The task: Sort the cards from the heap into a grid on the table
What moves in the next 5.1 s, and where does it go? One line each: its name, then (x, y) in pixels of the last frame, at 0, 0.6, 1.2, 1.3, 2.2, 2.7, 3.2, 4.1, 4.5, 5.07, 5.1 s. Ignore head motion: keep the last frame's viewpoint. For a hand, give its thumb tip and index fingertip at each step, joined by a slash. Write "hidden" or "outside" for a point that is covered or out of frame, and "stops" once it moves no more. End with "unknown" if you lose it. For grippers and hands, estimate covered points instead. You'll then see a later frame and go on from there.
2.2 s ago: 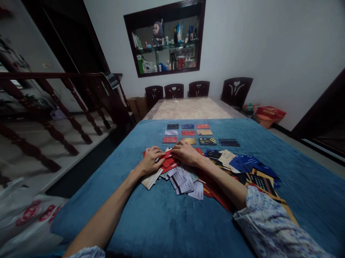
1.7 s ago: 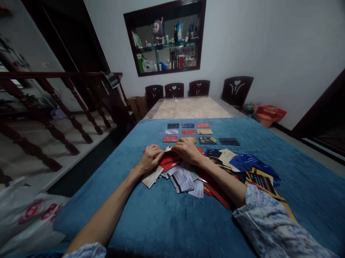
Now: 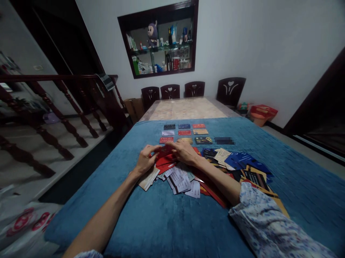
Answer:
small stack of red cards: (164, 150) (165, 150) (167, 149) (167, 149) (182, 144) (203, 136) (215, 130) (219, 128) stops
left hand: (158, 153)/(162, 148) (159, 156)/(164, 146) (162, 156)/(164, 144) (162, 156)/(164, 143) (175, 153)/(178, 141) (195, 144)/(196, 135) (210, 136)/(209, 133) (211, 134)/(211, 132) stops
right hand: (173, 151)/(165, 144) (173, 151)/(167, 144) (174, 154)/(168, 142) (175, 152)/(168, 142) (191, 149)/(184, 139) (208, 141)/(203, 133) (222, 135)/(218, 131) stops

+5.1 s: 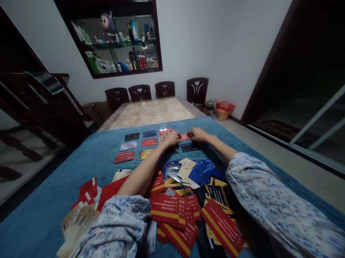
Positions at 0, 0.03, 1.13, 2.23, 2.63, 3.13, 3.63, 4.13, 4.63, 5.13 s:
red cards with gold stripe: (222, 227) (222, 227) (222, 227) (227, 230) (216, 203) (203, 176) (200, 173) (197, 166) (198, 164) (196, 163)
left hand: (180, 141)/(181, 139) (180, 141)/(181, 139) (190, 155)/(195, 149) (210, 222)/(224, 220) (204, 204)/(209, 197) (198, 184)/(197, 177) (192, 175)/(191, 178) (186, 165)/(191, 164) (182, 165)/(192, 157) (180, 166)/(191, 155)
right hand: (191, 138)/(188, 137) (191, 138)/(188, 137) (200, 146)/(195, 145) (219, 189)/(220, 190) (214, 184)/(212, 184) (204, 178)/(202, 174) (205, 175)/(200, 171) (206, 164)/(198, 158) (206, 165)/(197, 157) (203, 167)/(195, 154)

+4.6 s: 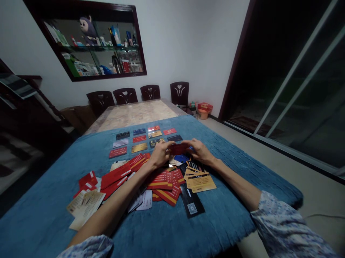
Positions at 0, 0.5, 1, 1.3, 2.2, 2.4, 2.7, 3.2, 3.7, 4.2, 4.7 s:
red cards with gold stripe: (180, 148) (179, 148) (178, 148) (177, 150) (153, 141) (146, 141) (141, 140) (138, 139) stops
left hand: (169, 152)/(176, 145) (168, 154)/(175, 144) (172, 155)/(174, 144) (173, 155)/(173, 147) (146, 148)/(149, 145) (142, 148)/(143, 144) (137, 147)/(136, 145) (135, 145)/(135, 142) (134, 146)/(135, 144) (133, 145)/(136, 143) (134, 141)/(137, 138)
right hand: (187, 150)/(180, 145) (185, 151)/(178, 143) (183, 154)/(178, 142) (183, 154)/(179, 144) (160, 146)/(159, 142) (154, 146)/(154, 140) (149, 144)/(149, 141) (145, 142)/(145, 139) (145, 142)/(145, 140) (146, 142)/(145, 140) (151, 137)/(150, 135)

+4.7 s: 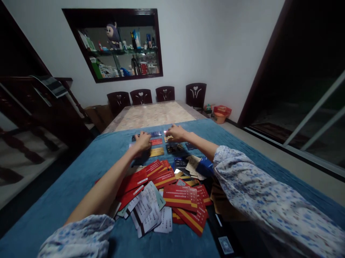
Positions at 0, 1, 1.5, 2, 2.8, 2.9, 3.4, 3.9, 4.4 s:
stack of gold cards: (224, 204) (224, 204) (233, 205) (236, 200) (222, 167) (222, 167) (225, 163) (223, 161) (216, 154)
left hand: (150, 143)/(152, 140) (187, 158)/(192, 154) (229, 199)/(227, 178) (226, 207)/(235, 191) (223, 176)/(214, 167) (223, 177)/(214, 167) (223, 170)/(220, 165) (217, 164)/(217, 166) (206, 155)/(212, 155)
right hand: (168, 141)/(166, 138) (207, 151)/(206, 152) (212, 154)/(210, 155) (213, 153)/(211, 154) (225, 166)/(218, 158) (228, 166)/(219, 158) (235, 165)/(219, 158) (228, 164)/(222, 160) (227, 155)/(221, 154)

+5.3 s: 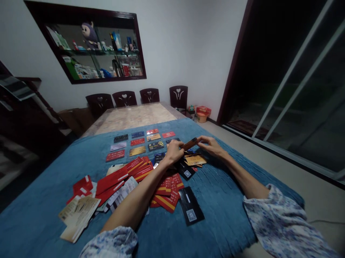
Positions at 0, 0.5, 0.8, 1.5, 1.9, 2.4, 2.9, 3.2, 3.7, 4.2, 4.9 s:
stack of gold cards: (190, 144) (192, 147) (191, 148) (190, 146) (188, 143) (185, 142) (183, 145) (176, 144) (164, 138) (155, 134) (153, 136)
left hand: (182, 149)/(186, 150) (185, 145)/(188, 139) (186, 146)/(189, 145) (178, 150)/(184, 143) (177, 147)/(182, 140) (177, 147)/(181, 140) (176, 151)/(179, 144) (171, 152)/(172, 146) (157, 147)/(159, 141) (150, 142)/(151, 139) (149, 143)/(151, 141)
right hand: (197, 144)/(196, 144) (193, 142)/(191, 143) (190, 146)/(188, 147) (196, 149)/(190, 142) (194, 149)/(190, 139) (192, 147)/(189, 137) (190, 150)/(185, 140) (183, 151)/(179, 141) (170, 145)/(169, 139) (162, 140)/(161, 137) (159, 140)/(158, 138)

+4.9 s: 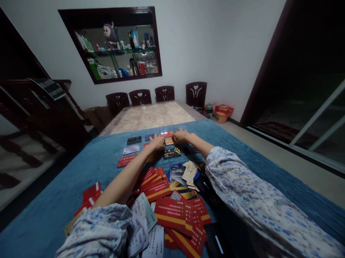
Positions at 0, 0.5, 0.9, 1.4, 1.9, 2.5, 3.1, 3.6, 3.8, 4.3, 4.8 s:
gold cards with black stripe: (225, 182) (225, 182) (225, 182) (225, 182) (225, 182) (226, 181) (220, 178) (220, 177) (219, 177) (219, 168) (217, 160)
left hand: (163, 147)/(165, 145) (164, 148)/(166, 143) (164, 146)/(166, 142) (173, 153)/(175, 150) (203, 170)/(207, 166) (209, 180)/(216, 180) (204, 179)/(207, 177) (207, 176)/(205, 178) (207, 176)/(204, 178) (203, 164)/(205, 169) (199, 161)/(205, 162)
right hand: (175, 144)/(173, 141) (175, 143)/(173, 142) (176, 142)/(174, 138) (191, 150)/(186, 145) (214, 159)/(209, 157) (222, 167)/(218, 168) (220, 181)/(212, 169) (219, 181)/(212, 169) (220, 182)/(212, 169) (223, 168)/(215, 167) (225, 158)/(221, 158)

